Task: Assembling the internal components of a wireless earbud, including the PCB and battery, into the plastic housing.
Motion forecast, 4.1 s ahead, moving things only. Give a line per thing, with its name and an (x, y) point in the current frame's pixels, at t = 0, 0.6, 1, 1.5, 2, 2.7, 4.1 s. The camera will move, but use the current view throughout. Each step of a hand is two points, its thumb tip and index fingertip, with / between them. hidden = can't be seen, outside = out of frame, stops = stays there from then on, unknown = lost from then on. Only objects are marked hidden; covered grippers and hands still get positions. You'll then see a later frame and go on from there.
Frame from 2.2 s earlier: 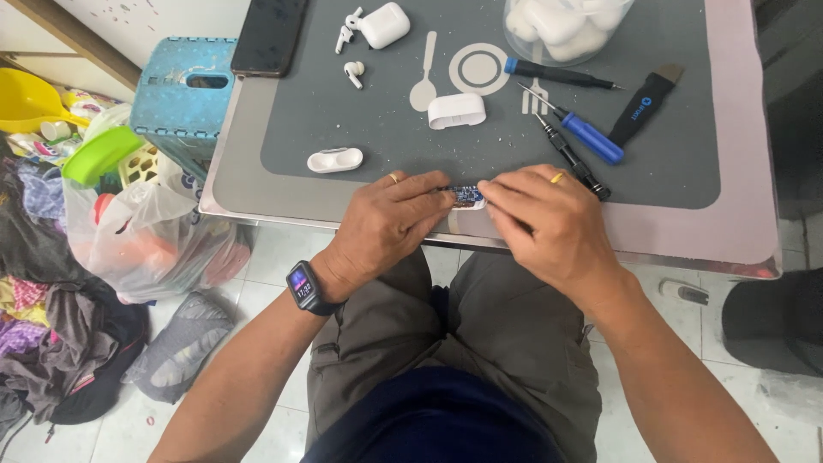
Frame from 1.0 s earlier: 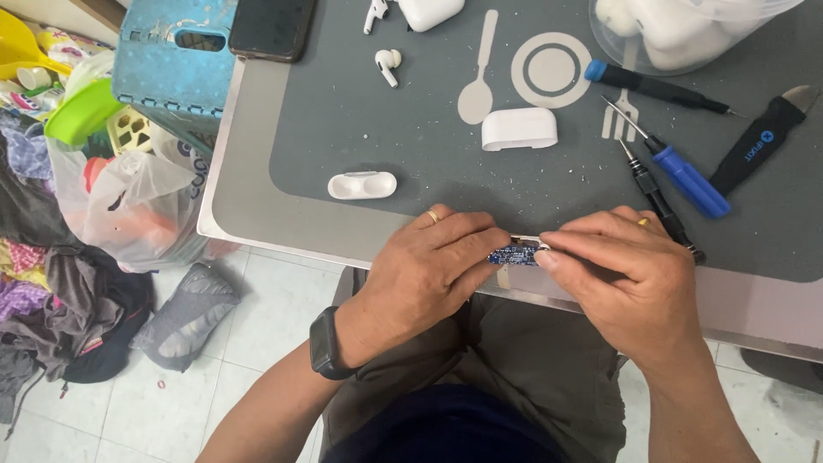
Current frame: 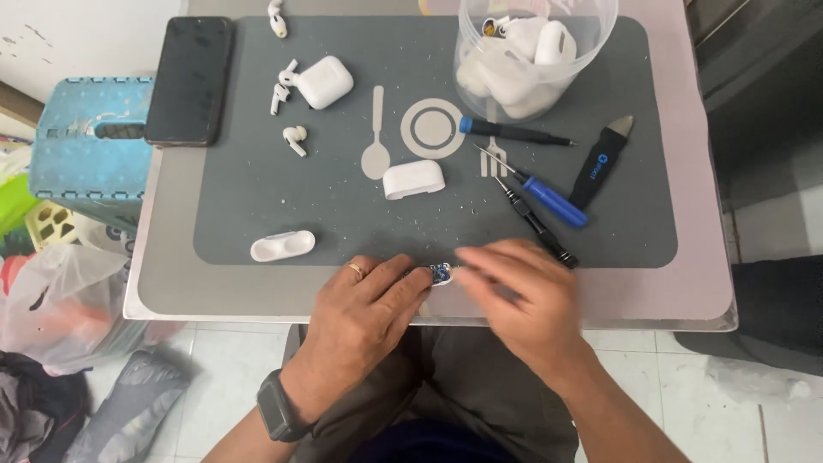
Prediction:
white earbud case insert with blue circuit board: (433, 275) (421, 253) stops
black precision screwdriver with silver rings: (535, 223) (554, 231) (618, 245) (595, 249) (554, 231) (545, 228) (518, 225)
left hand: (425, 285)/(425, 272) (415, 267)/(415, 253) (415, 266)/(410, 250) (412, 264)/(420, 246) stops
right hand: (459, 266)/(467, 254) (555, 245)/(564, 236) (619, 233)/(630, 234) (566, 238)/(577, 237) (536, 223)/(539, 227) (526, 222)/(533, 222) (508, 200)/(514, 232)

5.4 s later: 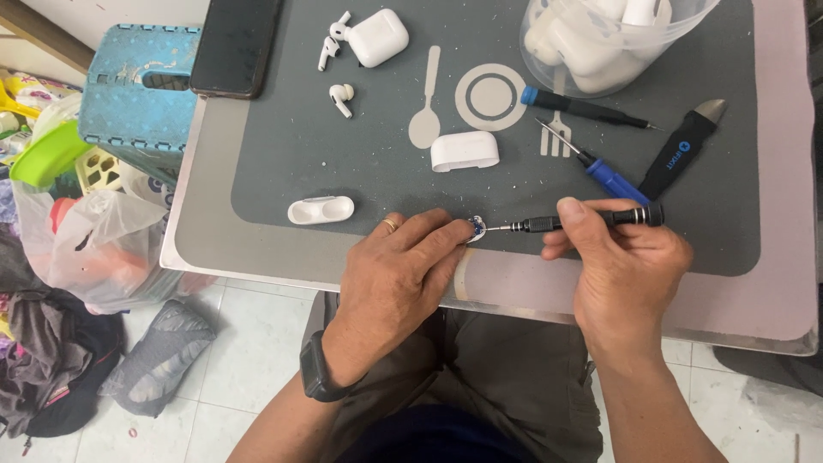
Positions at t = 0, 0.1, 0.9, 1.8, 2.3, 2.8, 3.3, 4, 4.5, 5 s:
white earbud case insert with blue circuit board: (473, 229) (473, 228) (474, 230) (474, 230) (466, 239) stops
black precision screwdriver with silver rings: (576, 223) (577, 223) (575, 235) (552, 226) (508, 224) (515, 213) (505, 216) stops
left hand: (463, 245)/(468, 225) (462, 244)/(467, 225) (463, 243)/(469, 226) (459, 242)/(468, 227) (454, 246)/(465, 225) (451, 246)/(460, 231) (449, 245)/(460, 226) stops
right hand: (566, 199)/(564, 223) (566, 201)/(565, 227) (564, 215)/(565, 231) (508, 227)/(530, 225) (490, 241)/(477, 249) (486, 227)/(488, 232) (453, 224)/(541, 219) (487, 224)/(528, 198) (475, 228)/(532, 198) (472, 237)/(530, 200)

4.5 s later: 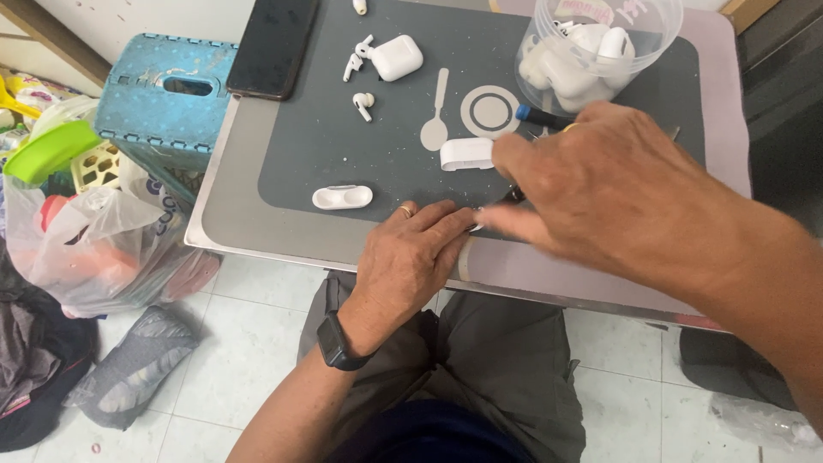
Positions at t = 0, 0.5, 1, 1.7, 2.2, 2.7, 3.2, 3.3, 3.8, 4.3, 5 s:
black precision screwdriver with silver rings: (516, 194) (515, 197) (517, 201) (499, 206) (511, 204) (517, 204) (521, 203) (516, 207) (510, 208) (512, 209) (519, 198)
left hand: (463, 227)/(475, 212) (463, 226)/(473, 212) (462, 227)/(471, 213) (460, 226)/(469, 216) (460, 226)/(472, 214) (463, 227)/(472, 215) (462, 226)/(472, 214) (463, 226)/(471, 215) (460, 227)/(470, 214) (463, 228)/(471, 216) (457, 236)/(454, 199)
right hand: (491, 211)/(542, 184) (487, 220)/(538, 187) (487, 211)/(522, 183) (474, 213)/(460, 172) (481, 203)/(472, 169) (495, 206)/(460, 181) (497, 218)/(559, 206) (503, 219)/(548, 201) (507, 222)/(531, 193) (513, 226)/(526, 192) (507, 212)/(538, 188)

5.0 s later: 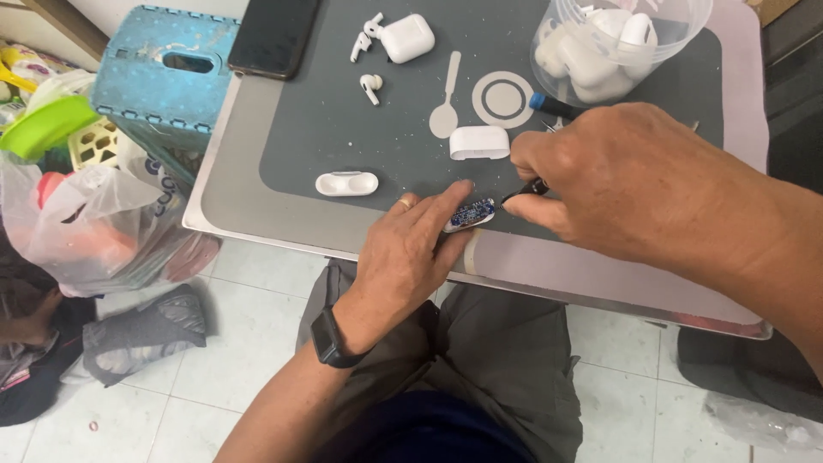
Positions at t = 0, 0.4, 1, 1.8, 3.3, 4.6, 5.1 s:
black precision screwdriver with silver rings: (532, 188) (584, 187) (595, 211) (597, 214) (540, 241) (540, 246) (533, 228)
left hand: (466, 225)/(465, 186) (456, 228)/(457, 210) stops
right hand: (520, 202)/(553, 178) (569, 194)/(592, 184) (592, 211)/(591, 208) (597, 209)/(599, 210) (533, 239)/(543, 234) (532, 244)/(545, 241) (517, 222)/(528, 240)

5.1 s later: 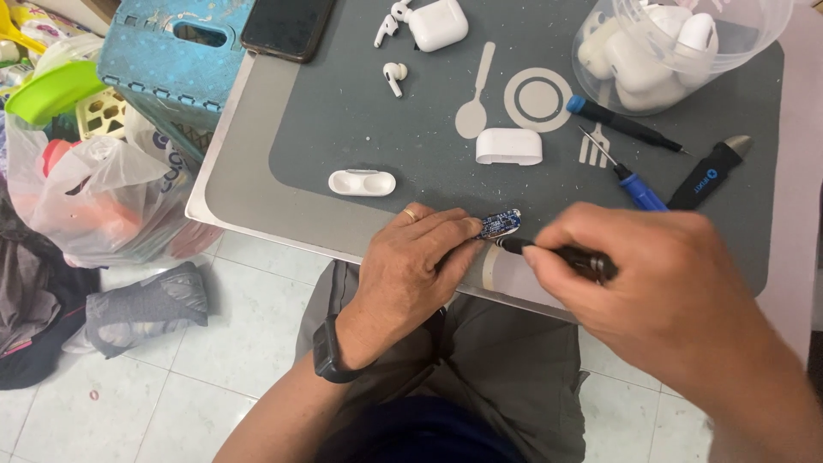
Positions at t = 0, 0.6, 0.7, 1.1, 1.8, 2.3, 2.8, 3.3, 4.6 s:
black precision screwdriver with silver rings: (559, 256) (502, 229) (504, 229) (502, 223) (501, 228) (503, 225) (505, 222) (502, 227) hidden
left hand: (481, 241)/(478, 225) (473, 238)/(470, 229) (475, 240)/(473, 225) (465, 238)/(469, 227) (467, 237)/(469, 227) (468, 238)/(466, 229) (464, 237)/(467, 230) (468, 239)/(472, 224) (481, 246)/(494, 232)
right hand: (542, 247)/(553, 268) (493, 245)/(537, 222) (501, 246)/(537, 226) (489, 244)/(553, 225) (492, 249)/(515, 226) (489, 245)/(473, 196) (480, 246)/(547, 225) (489, 248)/(532, 224) (738, 348)/(758, 310)

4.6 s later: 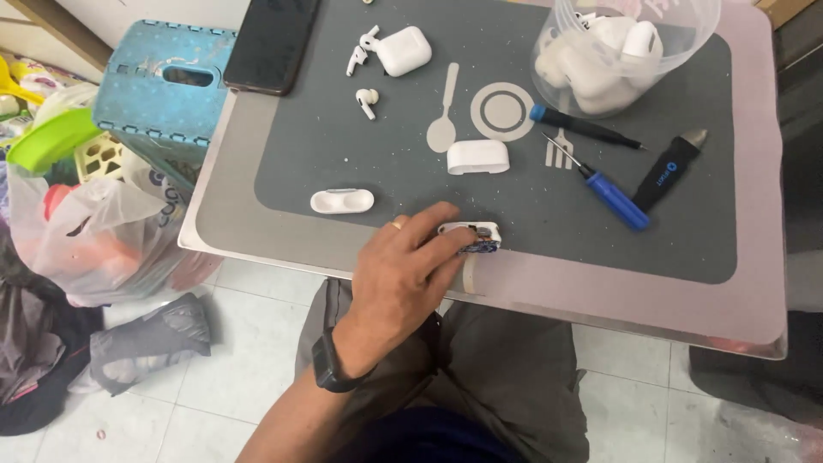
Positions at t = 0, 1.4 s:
right hand: (704, 326)/(717, 288) (574, 213)/(564, 215)

